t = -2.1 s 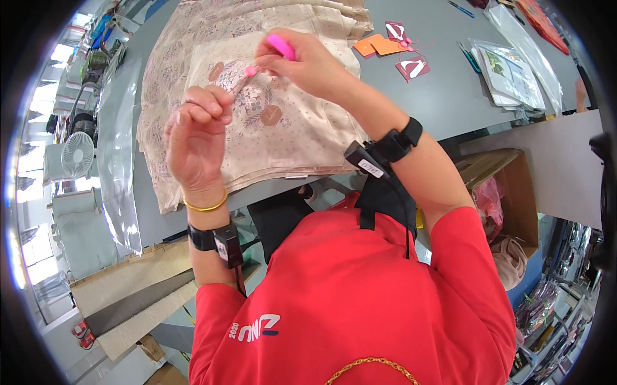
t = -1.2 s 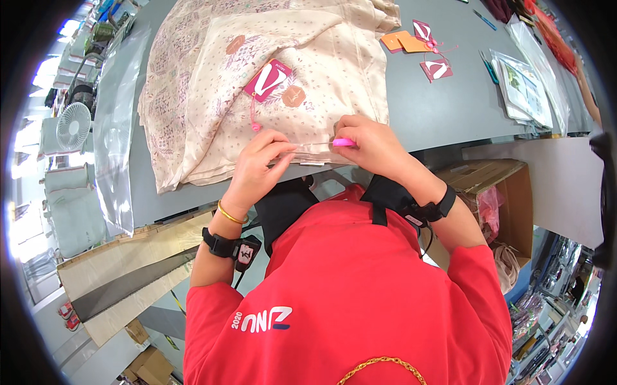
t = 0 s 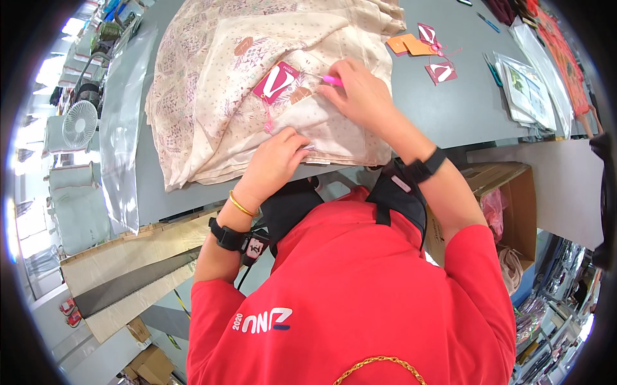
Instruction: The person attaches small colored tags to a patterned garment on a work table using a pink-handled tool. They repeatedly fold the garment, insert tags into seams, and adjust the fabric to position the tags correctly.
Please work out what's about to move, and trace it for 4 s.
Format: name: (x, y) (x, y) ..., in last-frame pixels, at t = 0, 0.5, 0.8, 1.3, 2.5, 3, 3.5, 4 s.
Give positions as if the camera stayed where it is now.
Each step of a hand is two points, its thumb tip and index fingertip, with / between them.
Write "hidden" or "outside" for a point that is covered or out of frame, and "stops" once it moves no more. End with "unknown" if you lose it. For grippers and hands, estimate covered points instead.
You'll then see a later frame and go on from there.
pink-handled hook tool: (332, 81) (354, 155) (346, 155) hidden (334, 141) (351, 144) (368, 149) (362, 162)
maroon and orange hang tag set: (277, 83) (277, 83) (277, 83) (277, 83) (273, 89) (273, 90) (274, 99) (275, 98)
left hand: (305, 153)/(304, 147) (300, 153)/(298, 153) (300, 155)/(298, 154) (296, 152)/(296, 145) (282, 130)/(275, 132) (287, 134)/(285, 133) (311, 152)/(311, 145) (309, 150)/(310, 147)
right hand: (326, 84)/(337, 80) (355, 157)/(356, 154) (351, 160)/(349, 153) (337, 156)/(314, 145) (333, 152)/(308, 140) (354, 157)/(331, 142) (386, 160)/(370, 146) (369, 163)/(364, 153)

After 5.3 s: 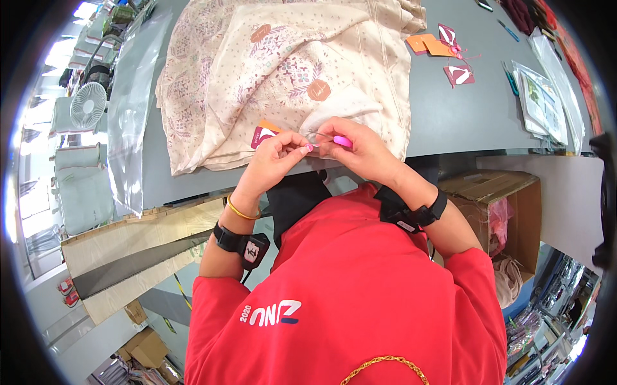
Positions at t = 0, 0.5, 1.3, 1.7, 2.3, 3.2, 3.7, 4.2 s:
pink-handled hook tool: (341, 141) (335, 142) (339, 137) (362, 140) (392, 123) (468, 48) (500, 19) (502, 32)
maroon and orange hang tag set: (266, 135) (267, 138) (266, 140) (279, 89) (324, 73) hidden hidden hidden
maroon and orange hang tag set: (447, 35) (447, 35) (447, 35) (447, 35) (447, 35) (447, 35) (414, 50) (414, 44)
orange and maroon hang tag set: (439, 47) (439, 47) (439, 47) (439, 47) (439, 47) (460, 42) (455, 9) (465, 20)
beige patterned garment: (316, 91) (316, 92) (316, 92) (315, 92) (307, 82) (237, 59) stops
left hand: (306, 149)/(309, 149) (307, 150)/(311, 148) (307, 159)/(308, 157) (298, 144)/(300, 138) (304, 99)/(312, 87) (209, 101)/(213, 95) (395, 74)/(390, 52) (405, 39)/(408, 46)
right hand: (328, 147)/(320, 140) (327, 152)/(323, 142) (324, 148)/(326, 125) (355, 152)/(352, 132) (370, 121)/(371, 110) (462, 45)/(468, 43) (486, 11)/(477, 11) (484, 25)/(478, 27)

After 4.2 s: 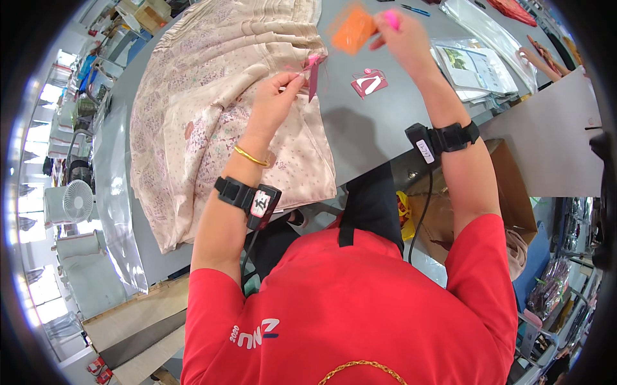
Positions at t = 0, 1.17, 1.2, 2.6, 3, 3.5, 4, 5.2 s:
pink-handled hook tool: (391, 19) (306, 121) (310, 120) (307, 124) (311, 183) (314, 177) (317, 183) hidden
maroon and orange hang tag set: (313, 79) (273, 127) (265, 128) (222, 196) (222, 196) (222, 196) (222, 196) (215, 196)
orange and maroon hang tag set: (353, 29) (334, 113) stops
left hand: (302, 80)/(309, 83) (267, 126)/(276, 134) (258, 129)/(266, 137) (279, 207)/(275, 200) (273, 195)/(272, 188) (280, 196)/(279, 189) (279, 196)/(279, 196) (272, 154)/(266, 149)
right hand: (370, 25)/(368, 29) (294, 139)/(290, 134) (297, 135)/(295, 134) (290, 138)/(305, 136) (302, 191)/(306, 182) (303, 183)/(310, 178) (324, 186)/(320, 180) (305, 194)/(286, 193)

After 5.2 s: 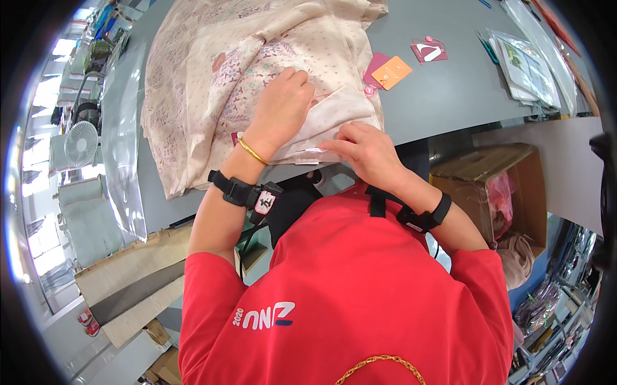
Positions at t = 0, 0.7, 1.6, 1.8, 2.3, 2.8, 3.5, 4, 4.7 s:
pink-handled hook tool: hidden hidden (375, 142) (359, 158) (348, 142) (352, 146) (354, 135) (335, 153) (342, 133)
maroon and orange hang tag set: (238, 139) (246, 140) (256, 144) (256, 144) (256, 144) (261, 145) (259, 145) (258, 146) (249, 151)
left hand: (313, 100)/(306, 94) (290, 150)/(300, 131) (325, 149)/(326, 143) (323, 152)/(322, 149) (321, 151)/(321, 149) (316, 152)/(317, 152) (312, 156)/(313, 154) (311, 154)/(312, 150) (287, 165)/(290, 158)
right hand: (343, 151)/(324, 145) (341, 146)/(323, 137) (392, 153)/(382, 143) (375, 160)/(365, 155) (338, 150)/(340, 149) (340, 152)/(341, 147) (330, 149)/(327, 141) (321, 152)/(318, 147) (314, 145)/(315, 147)

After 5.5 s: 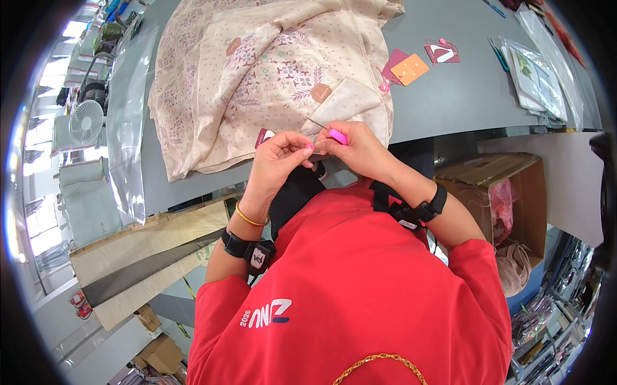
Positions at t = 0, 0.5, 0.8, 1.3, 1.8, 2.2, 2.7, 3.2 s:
pink-handled hook tool: (336, 136) (338, 133) (347, 119) (366, 144) (369, 120) (402, 89) (410, 87) (345, 146)
maroon and orange hang tag set: (264, 138) (269, 136) (270, 137) (295, 131) (325, 125) (252, 102) (185, 88) (185, 88)
beige patterned garment: (309, 92) (310, 92) (310, 92) (311, 91) (304, 84) (274, 60) (227, 58) (227, 58)
left hand: (308, 149)/(309, 142) (312, 151)/(314, 147) (314, 153)/(315, 149) (302, 141)/(313, 131) (332, 126)/(342, 107) (265, 71)/(276, 53) (252, 84)/(252, 74) (307, 147)/(308, 145)
right hand: (320, 145)/(321, 148) (317, 147)/(321, 148) (321, 137)/(328, 123) (358, 145)/(356, 138) (365, 124)/(365, 117) (373, 85)/(378, 80) (400, 91)/(399, 75) (335, 153)/(336, 140)

